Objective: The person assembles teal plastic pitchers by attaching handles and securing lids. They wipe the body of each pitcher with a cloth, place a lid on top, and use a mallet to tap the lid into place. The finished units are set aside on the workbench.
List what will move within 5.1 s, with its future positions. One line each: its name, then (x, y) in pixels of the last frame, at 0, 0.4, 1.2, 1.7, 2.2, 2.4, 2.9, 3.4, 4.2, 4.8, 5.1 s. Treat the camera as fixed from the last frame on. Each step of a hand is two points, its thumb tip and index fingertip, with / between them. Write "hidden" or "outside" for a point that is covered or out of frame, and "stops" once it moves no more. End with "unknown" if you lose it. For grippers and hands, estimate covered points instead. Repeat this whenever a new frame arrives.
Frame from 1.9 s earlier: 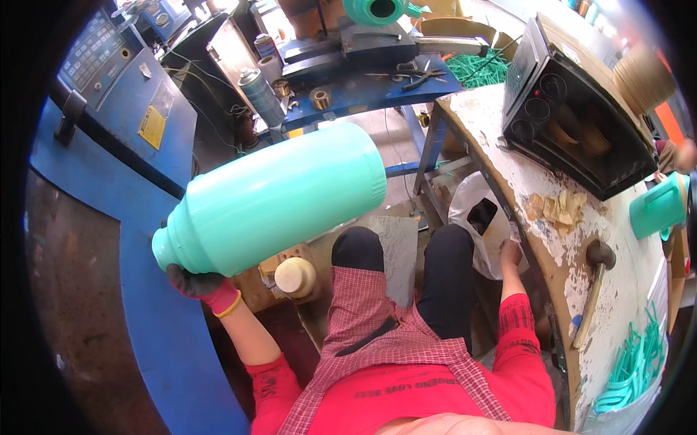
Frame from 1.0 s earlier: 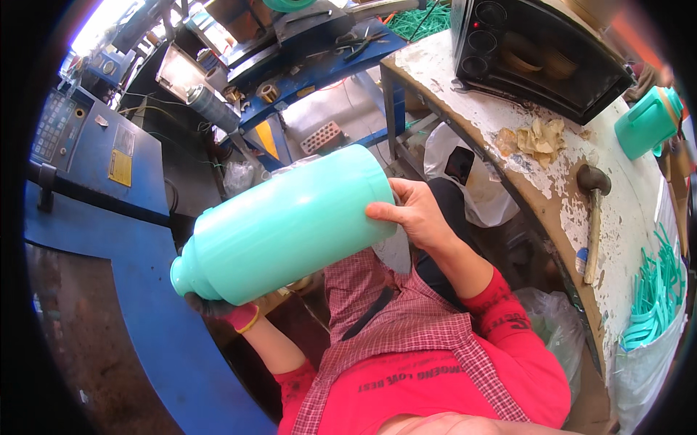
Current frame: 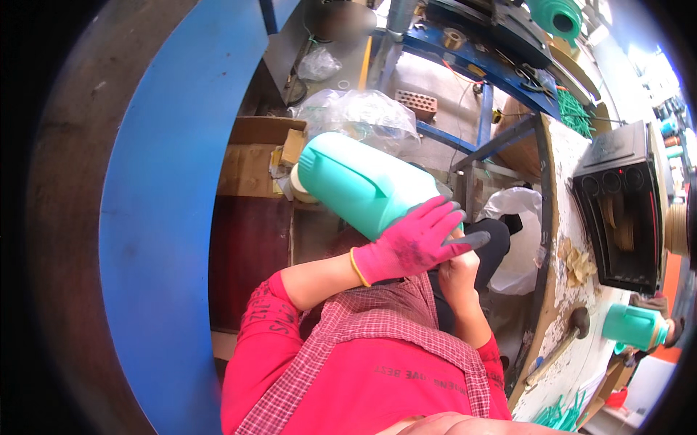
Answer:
teal plastic pitcher: (376, 190) (372, 187) (560, 128) (594, 100) (561, 10) (556, 4) (560, 15) (560, 15) (560, 15) hidden hidden
teal plastic pitcher: (556, 16) (556, 16) (571, 12) (506, 47) (451, 154) (446, 174) (429, 206) (408, 165) (451, 225) (425, 259) (425, 259)
tan collar ring: hidden hidden hidden hidden hidden hidden hidden hidden (616, 201) (609, 226) (433, 224)
left hand: (446, 249)/(471, 237) (434, 257)/(459, 236) (544, 28)/(575, 31) (424, 83)/(384, 5) (362, 163)/(356, 101) (374, 183)/(374, 118) (323, 156)/(339, 97) (329, 67)/(354, 63) (416, 225)/(454, 234) (317, 159)/(307, 132) (312, 192)/(298, 158)
right hand: (438, 250)/(434, 241) (431, 254)/(427, 248) (537, 210)/(571, 204) (564, 161)/(597, 164) (551, 19)/(584, 34) (547, 6)/(575, 22) (564, 130)/(575, 129) (469, 368)/(471, 366) (605, 196)/(606, 200) (616, 242)/(610, 240) (473, 224)/(472, 220)

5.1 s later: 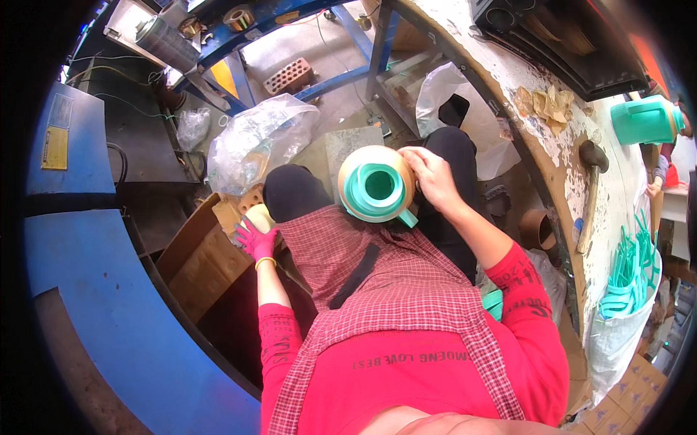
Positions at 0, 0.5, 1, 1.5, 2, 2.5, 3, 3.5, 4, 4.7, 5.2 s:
teal plastic pitcher: (377, 185) (377, 185) (377, 185) (377, 185) (377, 185) (377, 185) (377, 185) (377, 185) (377, 185) (296, 152) (398, 170)
cream cylindrical pressing cap: (259, 221) (270, 173) (390, 198) (386, 181) (386, 186) (388, 187) (386, 187) (255, 205) (272, 235) stops
wooden-handled mallet: (592, 183) (591, 156) (689, 195) (496, 170) (510, 235) (531, 169) (567, 141) (585, 165) stops
tan collar ring: (377, 183) (377, 189) (377, 189) (377, 189) (377, 189) (377, 189) (377, 189) (377, 189) (377, 189) (194, 196) (222, 189)
teal round base cap: hidden hidden hidden hidden hidden hidden hidden hidden (503, 306) (499, 292) (542, 173)
left hand: (276, 229)/(241, 216) (274, 211)/(229, 164) (370, 220)/(392, 156) (378, 212)/(356, 148) (376, 215)/(362, 152) (376, 221)/(361, 153) (402, 225)/(417, 159) (247, 204)/(219, 191) (282, 167)/(293, 130) (169, 192)/(183, 168) (252, 195)/(276, 180)
right hand: (411, 154)/(409, 149) (586, 161)/(605, 157) (675, 196)/(667, 184) (435, 188)/(431, 169) (442, 239)/(432, 215) (464, 199)/(476, 197) (554, 161)/(562, 151) (597, 229)/(598, 220) (481, 315)/(484, 308) (503, 296)/(515, 280) (516, 226)/(562, 172)

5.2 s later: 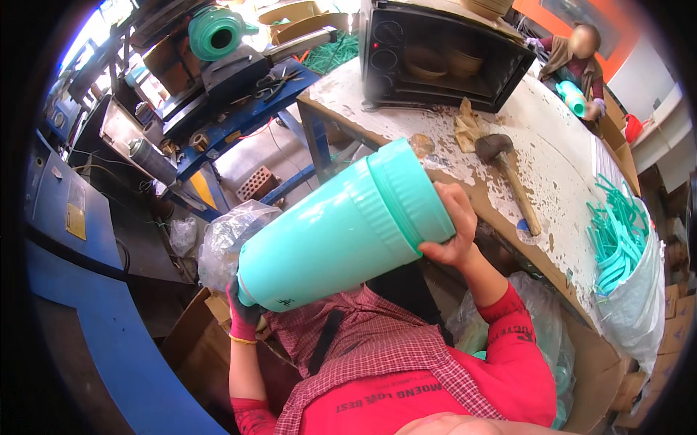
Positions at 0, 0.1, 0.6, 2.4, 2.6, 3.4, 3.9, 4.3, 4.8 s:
teal plastic pitcher: (325, 239) (323, 240) (314, 222) (362, 293) (355, 308) (341, 321) (347, 323) (399, 297) (349, 321)
tan collar ring: (200, 270) (204, 268) (228, 258) (372, 294) (374, 311) (353, 316) (345, 315) (356, 317) (358, 311)
teal U-shaped carry handle: hidden hidden hidden hidden (611, 237) (315, 228) (311, 233) (321, 232) (305, 288)
left hand: (228, 281)/(247, 269) (232, 282)/(246, 268) (210, 266)/(208, 244) (329, 328)/(313, 272) (335, 359)/(331, 322) (273, 269)/(292, 248) (275, 325)/(279, 298) (324, 321)/(323, 289) (290, 315)/(289, 286)
right hand: (412, 247)/(433, 183) (413, 254)/(430, 189) (412, 205)/(417, 165) (614, 248)/(615, 245) (612, 238)/(611, 233) (359, 221)/(340, 226) (374, 278)/(352, 263) (404, 254)/(375, 242) (458, 297)/(379, 284)

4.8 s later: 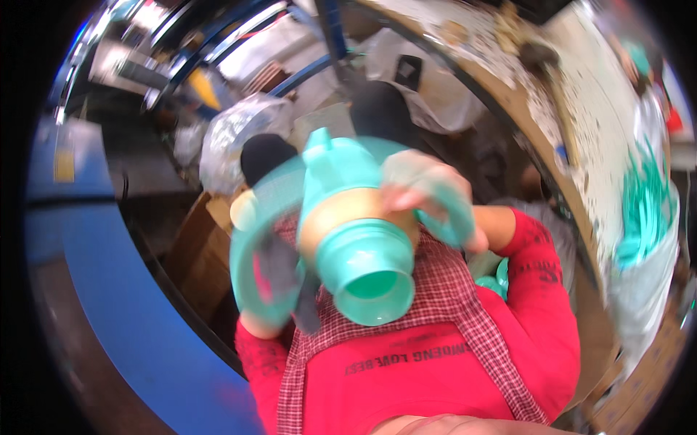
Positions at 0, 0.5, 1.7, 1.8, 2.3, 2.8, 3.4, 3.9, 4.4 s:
teal plastic pitcher: (354, 223) (261, 191) (625, 50) stops
teal plastic pitcher: hidden hidden hidden hidden hidden hidden (253, 343) (270, 358) (236, 264)
tan collar ring: (357, 213) (292, 201) hidden hidden hidden hidden hidden hidden hidden
teal U-shaped carry handle: (294, 179) (201, 348) hidden hidden hidden hidden hidden hidden hidden
left hand: (277, 215)/(279, 180) (182, 206)/(175, 180) (288, 165)/(294, 153) (288, 166)/(293, 152) (263, 173)/(231, 164) (286, 281)/(267, 297) (279, 294)/(276, 299) (319, 350)/(312, 352) (274, 331)/(275, 317)
right hand: (491, 214)/(390, 179) (322, 114)/(313, 92) (428, 70)/(429, 52) (376, 102)/(376, 91) (373, 118)/(380, 116) (383, 109)/(387, 108) (388, 107)/(389, 105) (392, 103)/(395, 101) (272, 165)/(256, 149)

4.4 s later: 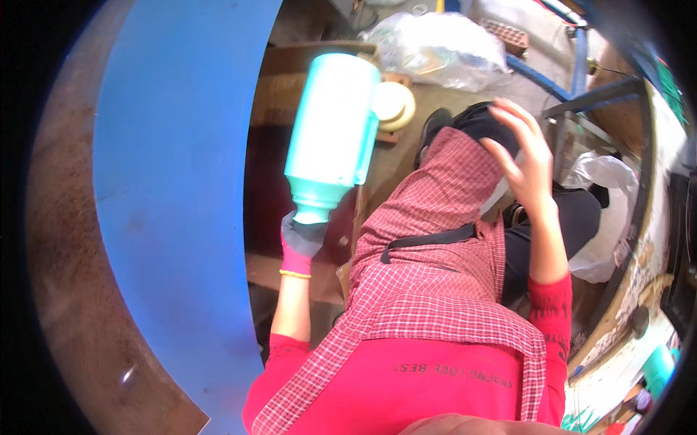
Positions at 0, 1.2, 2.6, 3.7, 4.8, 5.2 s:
teal plastic pitcher: (332, 130) (626, 378) (586, 199) (530, 206) (599, 203) (638, 283)
tan wiping cloth: (654, 288) (654, 288) (654, 288) (654, 288) (666, 279) (599, 379)
left hand: (291, 211)/(305, 201) (619, 174)/(650, 158) (580, 113)/(551, 93) (564, 89)/(549, 89) (499, 49)/(513, 64) (632, 135)/(612, 113)
right hand: (495, 139)/(502, 111) (613, 216)/(623, 123) (581, 224)/(581, 227) (620, 229)/(630, 216) (662, 287)/(664, 280) (598, 383)/(606, 376)

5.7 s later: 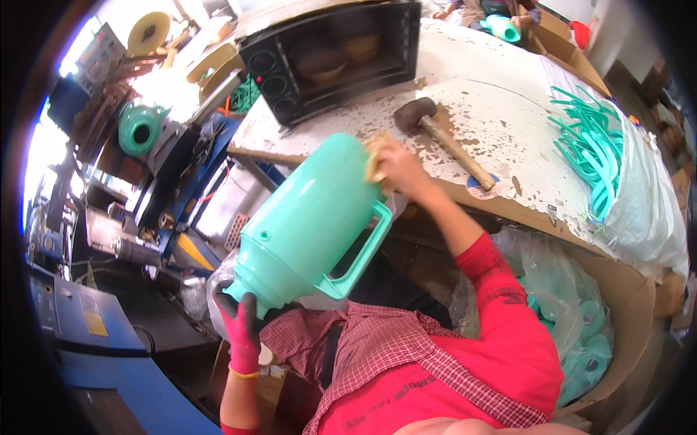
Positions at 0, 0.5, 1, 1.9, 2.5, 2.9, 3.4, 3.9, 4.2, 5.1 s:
teal plastic pitcher: (308, 226) (327, 281) (338, 291) (372, 309) (328, 282) (306, 286) (291, 288) (206, 358) (239, 351) (241, 349)
tan wiping cloth: (378, 159) (329, 236) (361, 198) (389, 220) (380, 194) (311, 239) (402, 122) (421, 129) stops
left hand: (243, 298)/(225, 279) (300, 362)/(270, 346) (323, 374)/(280, 361) (342, 389)/(342, 389) (304, 366)/(271, 351) (272, 361)/(263, 346) (246, 361)/(246, 342) (248, 355)/(194, 348) (277, 340)/(228, 324) (284, 345)/(249, 326)
right hand: (378, 170)/(371, 164) (343, 253)/(334, 245) (379, 212)/(368, 197) (412, 229)/(406, 220) (401, 195)/(396, 187) (329, 253)/(314, 246) (423, 114)/(417, 107) (323, 205)/(297, 186) (267, 346)/(253, 347) (276, 350)/(270, 349)

